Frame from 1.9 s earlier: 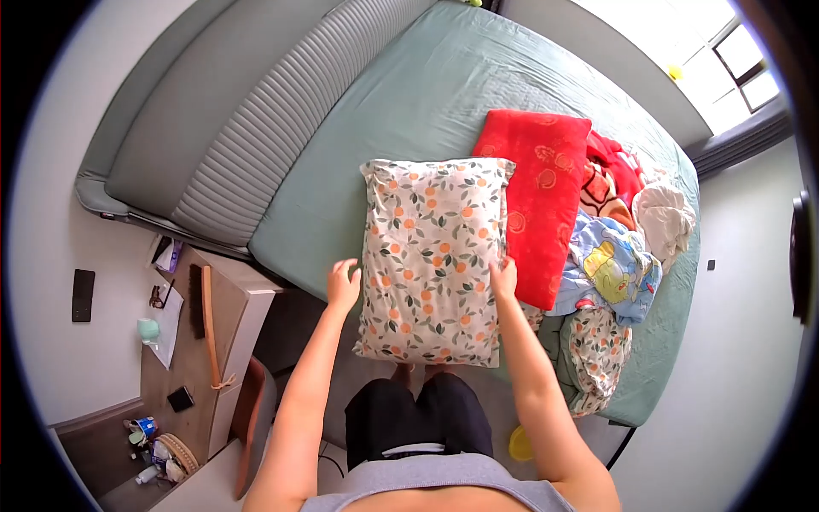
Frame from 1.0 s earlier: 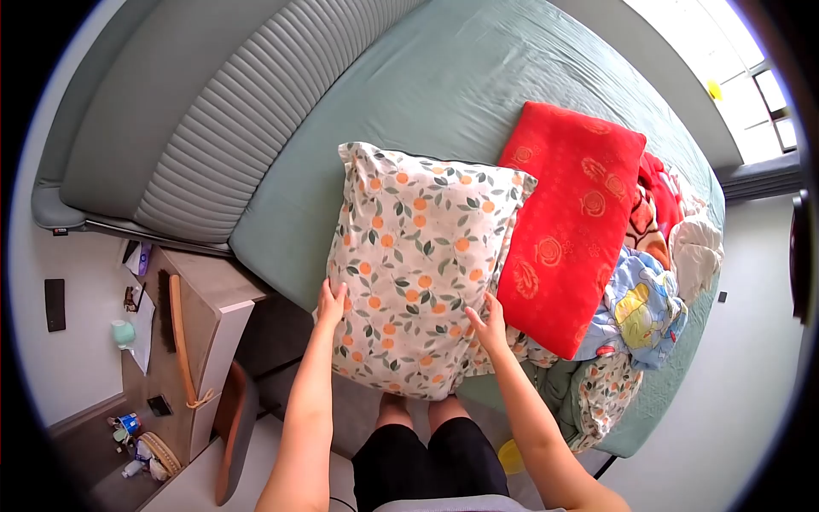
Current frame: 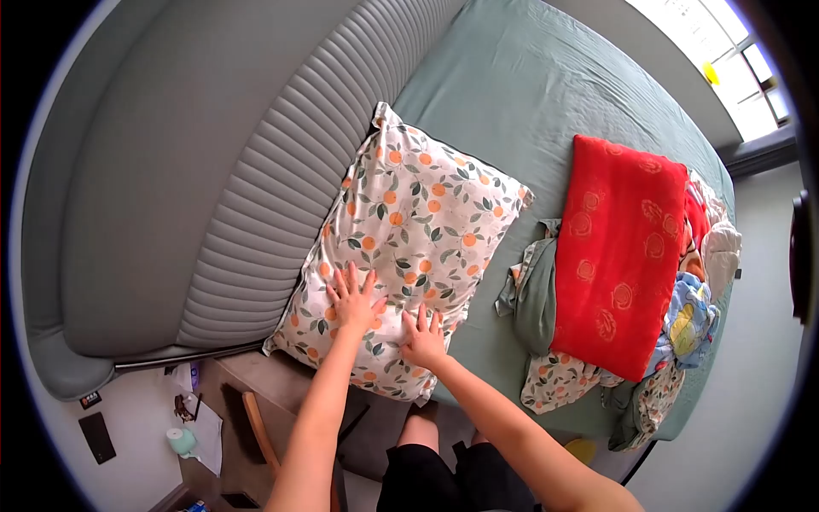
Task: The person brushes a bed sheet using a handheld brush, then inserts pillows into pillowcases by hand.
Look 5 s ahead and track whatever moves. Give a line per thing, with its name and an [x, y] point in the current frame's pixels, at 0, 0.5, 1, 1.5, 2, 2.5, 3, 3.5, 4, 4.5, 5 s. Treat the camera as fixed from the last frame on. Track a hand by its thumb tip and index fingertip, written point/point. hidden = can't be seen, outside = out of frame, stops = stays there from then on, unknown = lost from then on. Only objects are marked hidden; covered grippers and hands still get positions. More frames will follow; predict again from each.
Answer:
pillow in orange-print case: [399, 250] [410, 253] [397, 273] stops
green and orange-print pillowcase: [534, 288] [534, 288] [543, 330] [517, 433] outside outside outside [566, 501] outside [570, 493] outside
left hand: [381, 297]/[370, 270] [386, 300]/[380, 280] [530, 358]/[523, 349] [502, 484]/[516, 467] outside outside outside outside outside outside outside
right hand: [407, 346]/[405, 313] [526, 320]/[552, 309] [537, 406]/[541, 401] [540, 415]/[517, 419] [526, 507]/[522, 505] outside outside [599, 484]/[579, 485] [590, 503]/[579, 509] [597, 463]/[594, 439] [597, 501]/[591, 497]

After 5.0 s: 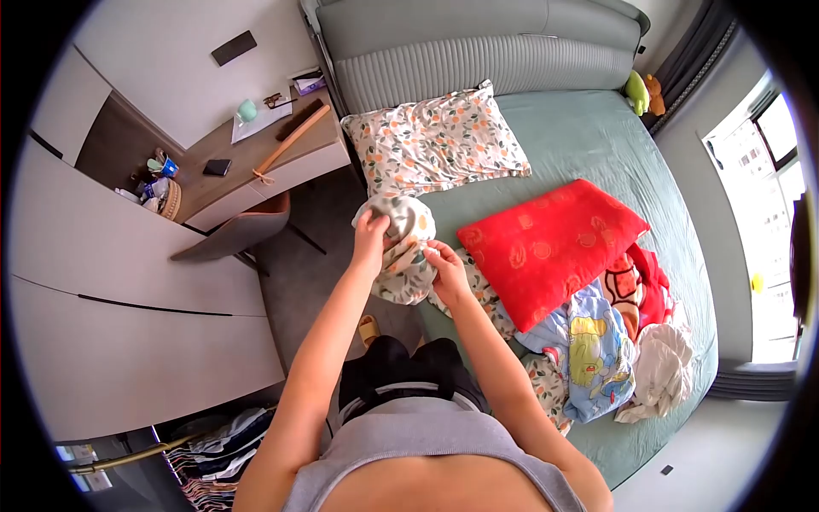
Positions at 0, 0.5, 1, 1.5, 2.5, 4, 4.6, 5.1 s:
red patterned pillow: [550, 251] [550, 251] [550, 251] [550, 251] [550, 251] [550, 251] [548, 249] [509, 259]
green and orange-print pillowcase: [399, 246] [415, 261] [403, 266] [417, 273] [384, 196] [429, 184] stops
left hand: [381, 215]/[380, 208] [404, 263]/[412, 262] [367, 271]/[368, 253] [400, 284]/[392, 245] [302, 178]/[300, 163] [420, 260]/[416, 243] [498, 261]/[490, 253] [432, 242]/[434, 229]
right hand: [427, 252]/[426, 244] [421, 260]/[419, 233] [438, 255]/[440, 246] [419, 274]/[409, 268] [476, 174]/[466, 167] [476, 243]/[475, 232] [538, 290]/[532, 265] [495, 294]/[492, 287]

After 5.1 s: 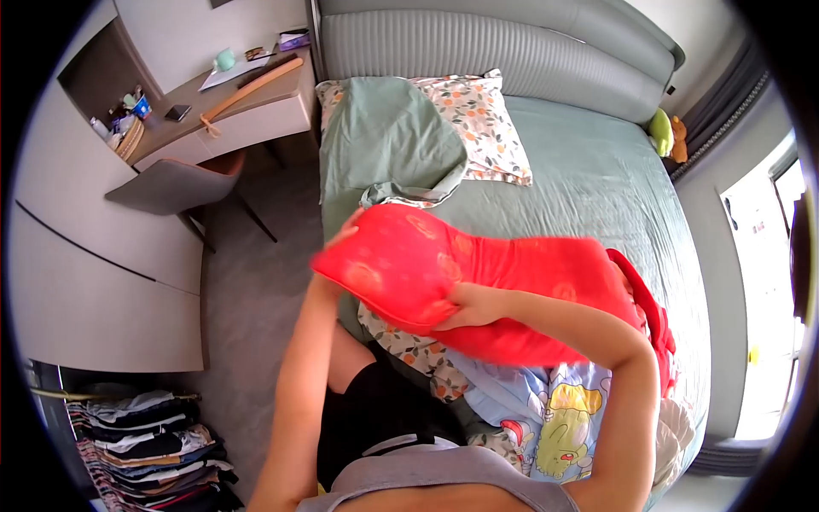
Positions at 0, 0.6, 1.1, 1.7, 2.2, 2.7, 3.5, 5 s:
red patterned pillow: [480, 282] [428, 318] [472, 323] [466, 320] [457, 319] [463, 336] [486, 314] [497, 338]
green and orange-print pillowcase: [390, 141] [390, 141] [390, 141] [378, 147] [376, 145] [388, 152] [397, 142] [373, 176]
left hand: [357, 225]/[368, 209] [337, 347]/[323, 328] [384, 274]/[364, 268] [333, 265]/[335, 262] [312, 200]/[306, 198] [351, 241]/[353, 234] [345, 247]/[347, 242] [379, 202]/[366, 189]
right hand: [440, 327]/[440, 316] [427, 230]/[445, 223] [389, 318]/[404, 271] [425, 271]/[433, 265] [416, 301]/[417, 287] [409, 317]/[407, 303] [461, 255]/[471, 251] [387, 301]/[391, 294]

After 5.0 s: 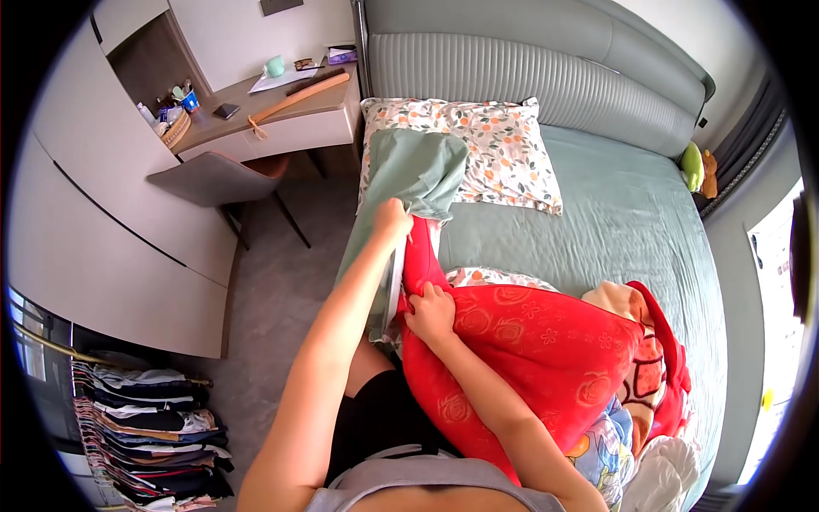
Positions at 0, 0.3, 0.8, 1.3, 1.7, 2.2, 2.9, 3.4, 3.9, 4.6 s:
red patterned pillow: [512, 358] [520, 361] [481, 349] [432, 330] [403, 332] [441, 333] [392, 345] [356, 342] [361, 356] [356, 357]
green and orange-print pillowcase: [409, 192] [397, 231] [390, 216] [332, 225] [302, 269] [315, 283] [283, 292] [251, 290] [266, 324] [265, 313]
left hand: [413, 216]/[401, 203] [491, 274]/[499, 264] [354, 278]/[339, 256] [306, 328]/[308, 318] [275, 325]/[260, 312] [322, 344]/[311, 334] [297, 330]/[295, 322] [259, 295]/[257, 290] [293, 278]/[292, 270] [309, 314]/[315, 305]
right hand: [410, 310]/[414, 305] [396, 311]/[403, 299] [397, 276]/[407, 276] [350, 269]/[360, 267] [327, 280]/[326, 270] [338, 273]/[342, 265] [376, 276]/[395, 264] [342, 245]/[346, 258] [331, 291]/[338, 303] [315, 271]/[310, 261]

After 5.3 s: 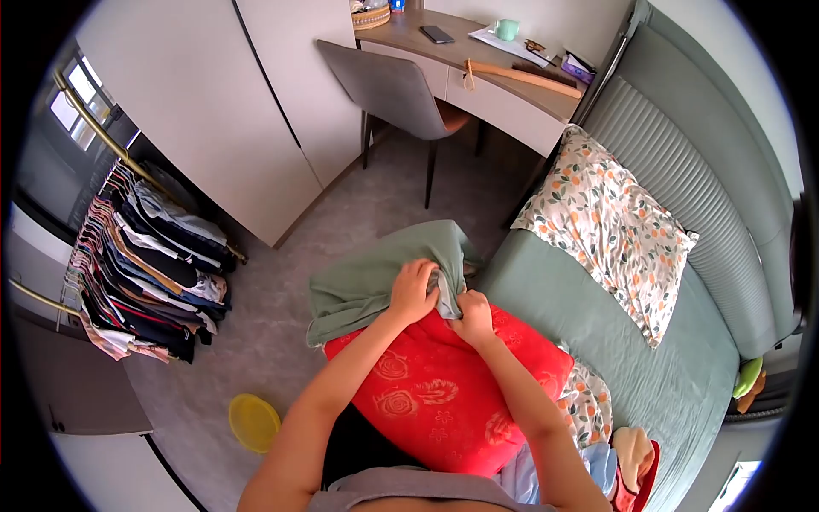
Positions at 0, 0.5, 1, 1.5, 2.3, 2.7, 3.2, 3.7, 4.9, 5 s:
red patterned pillow: [442, 384] [449, 384] [443, 382] [462, 365] [476, 365] [463, 371] [460, 371] [466, 366] stops
green and orange-print pillowcase: [381, 279] [392, 272] [406, 268] [383, 272] [374, 277] [368, 279] [378, 275] [367, 260] stops
left hand: [434, 287]/[435, 266] [460, 307]/[460, 304] [339, 292]/[342, 284] [370, 299]/[368, 283] [394, 339]/[393, 329] [366, 324]/[351, 307] [355, 299]/[349, 284] [354, 313]/[348, 301] [332, 300]/[330, 284] [350, 313]/[346, 298]
right hand: [450, 315]/[457, 309] [461, 290]/[472, 283] [475, 315]/[471, 309] [359, 354]/[373, 321] [403, 283]/[406, 282] [388, 299]/[397, 307] [364, 336]/[384, 283] [399, 290]/[404, 282] [393, 316]/[399, 311] [403, 306]/[410, 303]

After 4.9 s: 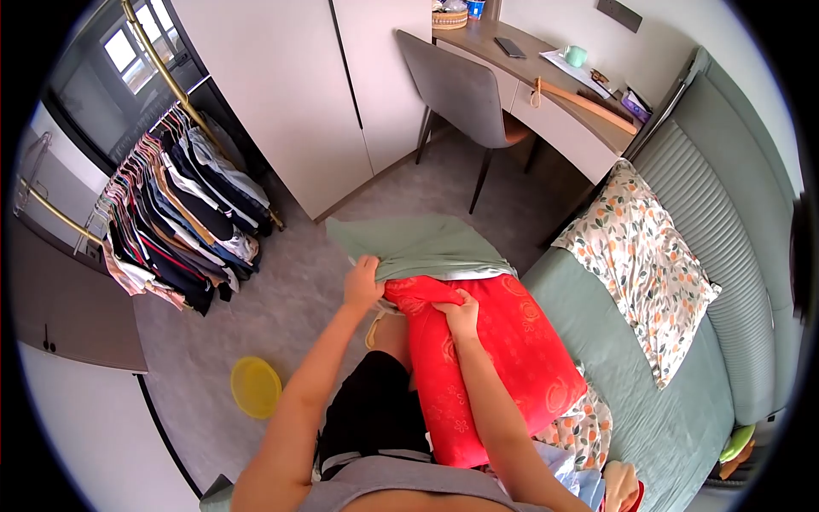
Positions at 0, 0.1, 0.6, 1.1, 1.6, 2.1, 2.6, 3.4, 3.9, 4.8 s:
red patterned pillow: [493, 361] [493, 360] [479, 364] [428, 356] [375, 356] [369, 344] [379, 353] [374, 351] [371, 351] [358, 358]
green and orange-print pillowcase: [422, 247] [420, 245] [442, 273] [464, 261] [465, 266] [466, 272] [473, 265] [468, 278] [454, 250] [439, 259]
left hand: [376, 276]/[377, 259] [391, 291]/[390, 276] [412, 316]/[396, 301] [439, 273]/[442, 247] [455, 277]/[455, 267] [460, 291]/[457, 277] [448, 300]/[442, 297] [456, 306]/[463, 298] [445, 299]/[431, 292] [408, 290]/[411, 285]
right hand: [434, 302]/[440, 298] [445, 294]/[452, 292] [467, 287]/[477, 278] [467, 318]/[470, 311] [467, 326]/[495, 313] [457, 316]/[460, 307] [483, 307]/[501, 292] [452, 322]/[462, 315] [470, 284]/[489, 273] [468, 292]/[473, 283]

